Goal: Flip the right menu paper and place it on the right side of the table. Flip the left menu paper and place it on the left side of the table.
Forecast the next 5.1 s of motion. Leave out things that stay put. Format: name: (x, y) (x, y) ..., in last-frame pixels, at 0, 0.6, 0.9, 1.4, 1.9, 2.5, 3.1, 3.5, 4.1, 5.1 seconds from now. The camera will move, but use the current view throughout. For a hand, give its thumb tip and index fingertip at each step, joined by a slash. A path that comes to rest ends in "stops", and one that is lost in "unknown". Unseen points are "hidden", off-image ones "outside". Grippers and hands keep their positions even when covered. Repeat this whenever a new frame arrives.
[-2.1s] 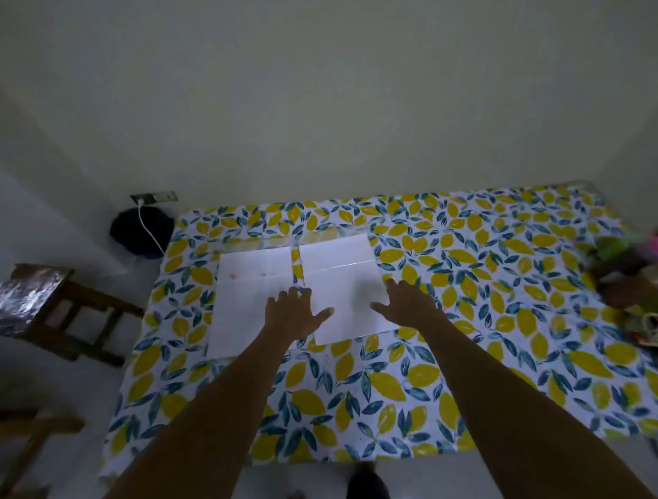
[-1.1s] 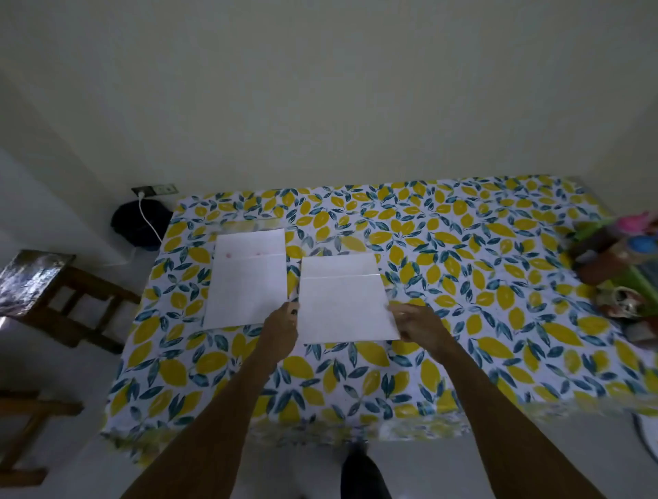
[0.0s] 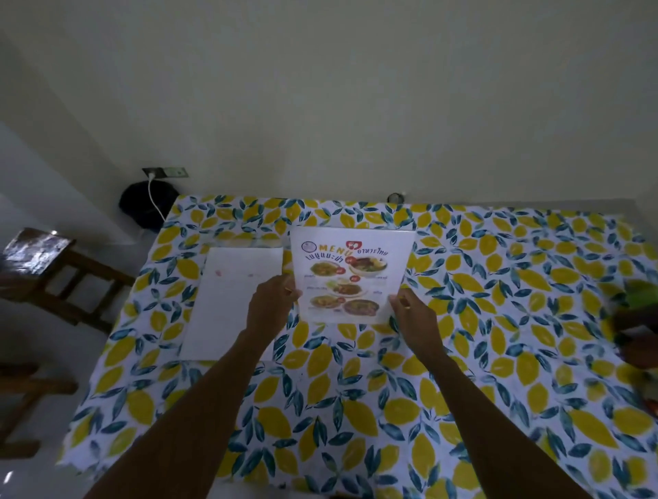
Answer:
Chinese food menu in clear stand: (232, 300) (232, 300) (232, 300) (233, 299) (222, 323) (235, 326) (190, 328) (188, 296) (219, 263) (218, 266)
left hand: (300, 290)/(294, 288) (297, 292)/(293, 299) (247, 310)/(245, 308) (177, 333)/(177, 334) (149, 353)/(162, 347) (182, 392)/(189, 370) (128, 342)/(125, 332) (126, 279)/(105, 302) (173, 278)/(169, 286) (197, 311)/(175, 298)
right hand: (392, 296)/(399, 307) (385, 304)/(392, 311) (342, 332)/(351, 338) (256, 331)/(268, 337) (261, 368)/(246, 359) (273, 383)/(283, 369) (247, 338)/(250, 330) (243, 275)/(249, 291) (266, 285)/(272, 280) (275, 303)/(282, 303)

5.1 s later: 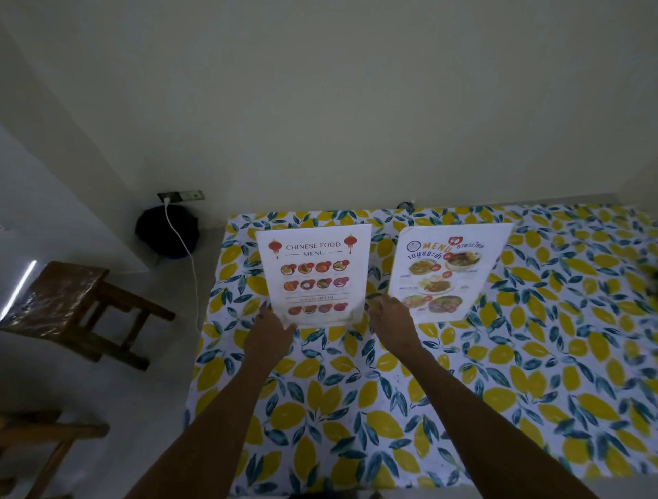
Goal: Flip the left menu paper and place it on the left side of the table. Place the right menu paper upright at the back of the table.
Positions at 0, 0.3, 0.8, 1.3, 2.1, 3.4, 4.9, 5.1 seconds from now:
Thai food menu in clear stand: (443, 274) (443, 274) (443, 274) (444, 275) (580, 239) outside outside outside
left hand: (296, 323)/(267, 314) (346, 332)/(318, 307) (400, 317)/(376, 300) (397, 300)/(388, 303) (518, 257)/(510, 258) (625, 203)/(610, 209) (546, 294)/(517, 270) (471, 328)/(443, 308)
right hand: (372, 307)/(374, 307) (415, 317)/(418, 313) (478, 316)/(482, 310) (476, 299)/(487, 302) (609, 273)/(607, 271) outside (607, 277)/(599, 255) (531, 298)/(522, 272)

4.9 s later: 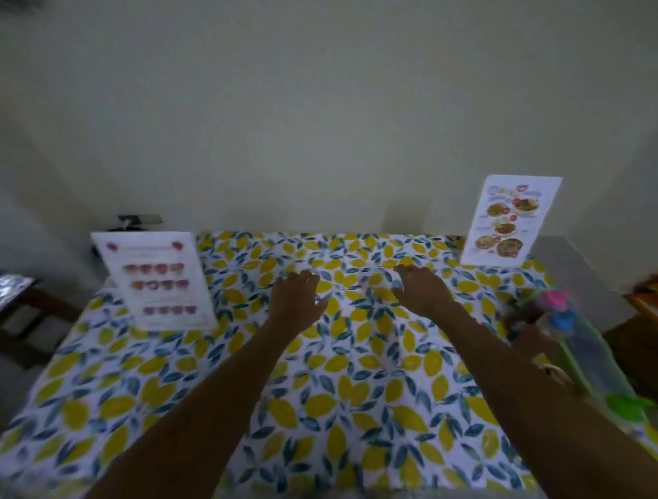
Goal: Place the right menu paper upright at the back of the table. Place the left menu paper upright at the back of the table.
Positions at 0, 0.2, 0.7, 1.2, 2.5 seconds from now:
Chinese food menu in clear stand: (157, 282) (157, 282) (157, 282) (155, 269) (150, 203)
left hand: (328, 298)/(316, 278) (253, 323)/(239, 306) (129, 336)/(113, 323) (121, 288)/(117, 294) (120, 218)/(118, 224)
right hand: (394, 288)/(399, 270) (320, 301)/(326, 280) (214, 309)/(224, 289) (201, 288)/(207, 294) (183, 221)/(193, 226)

